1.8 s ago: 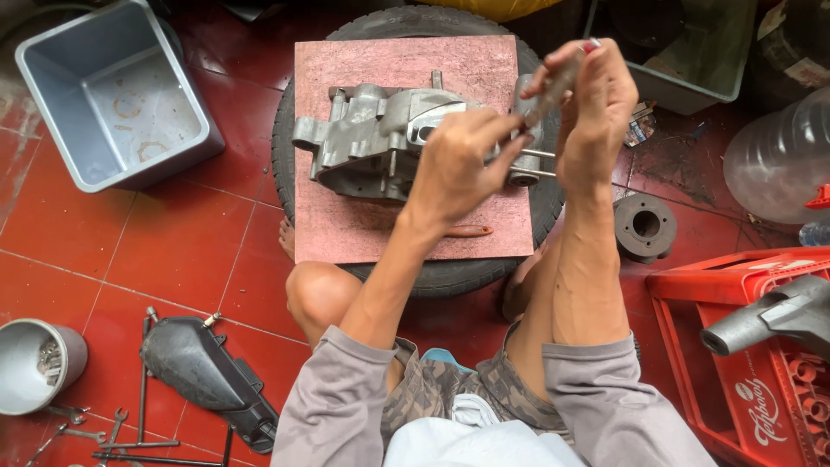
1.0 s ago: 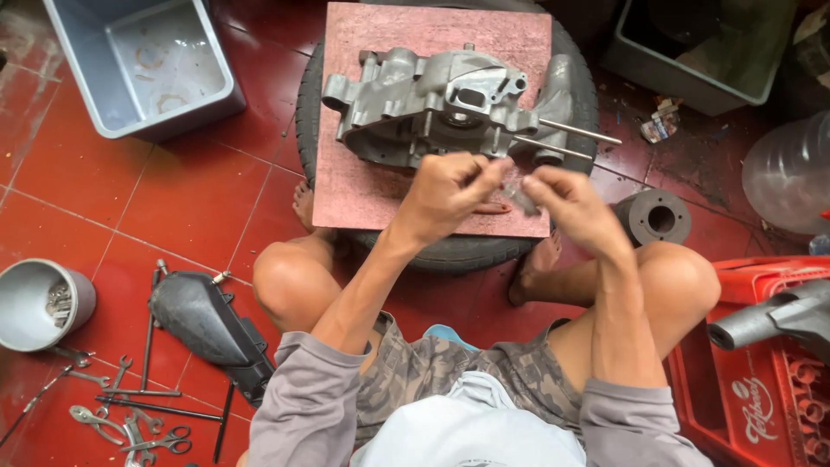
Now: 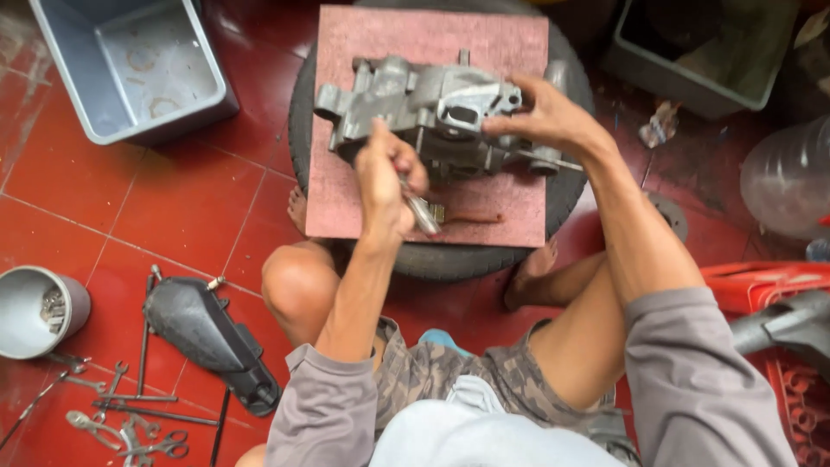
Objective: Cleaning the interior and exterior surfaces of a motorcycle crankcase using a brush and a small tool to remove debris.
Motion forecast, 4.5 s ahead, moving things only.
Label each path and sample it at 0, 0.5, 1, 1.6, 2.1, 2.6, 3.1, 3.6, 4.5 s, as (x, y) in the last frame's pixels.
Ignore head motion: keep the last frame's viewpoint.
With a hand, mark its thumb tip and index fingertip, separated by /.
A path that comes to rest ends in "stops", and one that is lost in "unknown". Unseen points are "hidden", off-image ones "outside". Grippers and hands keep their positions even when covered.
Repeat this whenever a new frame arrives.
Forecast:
grey metal crankcase: (434, 114) (430, 111) (441, 105) (457, 97) (429, 98) (408, 110) stops
small screwdriver with clear handle and red shaft: (412, 197) (436, 197) (431, 182) (415, 124) (368, 107) (332, 124) (320, 135) (640, 200) (566, 230)
left hand: (372, 123)/(391, 155) (421, 131)/(427, 136) (418, 103)/(436, 120) (421, 44)/(430, 69) (384, 27)/(389, 55) (353, 60)/(350, 80) (267, 55)/(278, 22) (596, 181)/(626, 165) (536, 226)/(543, 219)
right hand: (489, 128)/(491, 90) (473, 109)/(476, 97) (476, 99)/(489, 100) (485, 88)/(490, 76) (425, 108)/(465, 84) (386, 151)/(412, 130) (419, 129)/(433, 112) (656, 215)/(672, 194) (587, 217)/(589, 228)

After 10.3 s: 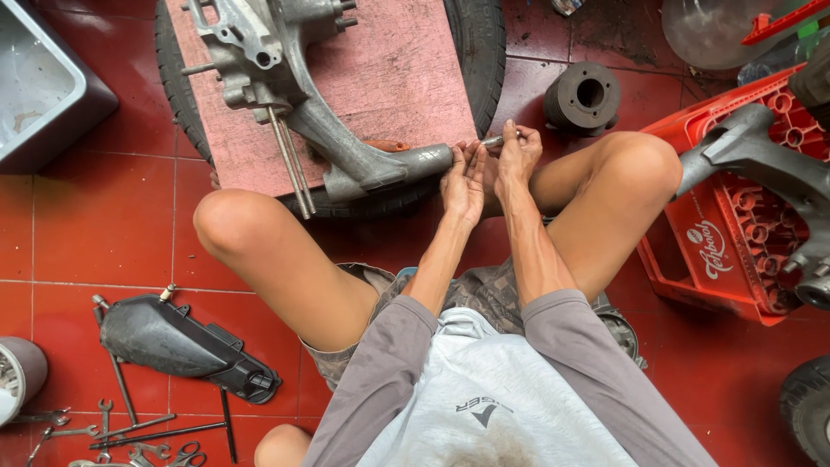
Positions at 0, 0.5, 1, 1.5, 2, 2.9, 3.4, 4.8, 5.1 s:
small screwdriver with clear handle and red shaft: (492, 141) (497, 107) outside (343, 43) (321, 52) (330, 60) (324, 59) (311, 52) (313, 53)
left hand: (453, 149)/(463, 144) (451, 115)/(473, 103) (232, 3)/outside (275, 75)/(249, 41) (270, 78)/(267, 65) (260, 66)/(264, 63) stops
right hand: (512, 122)/(515, 127) (521, 69)/(525, 69) outside (362, 17)/(371, 17) (334, 20)/(350, 38) (341, 28)/(351, 39) (323, 50)/(341, 51) (296, 58)/(294, 46) (295, 52)/(299, 55)

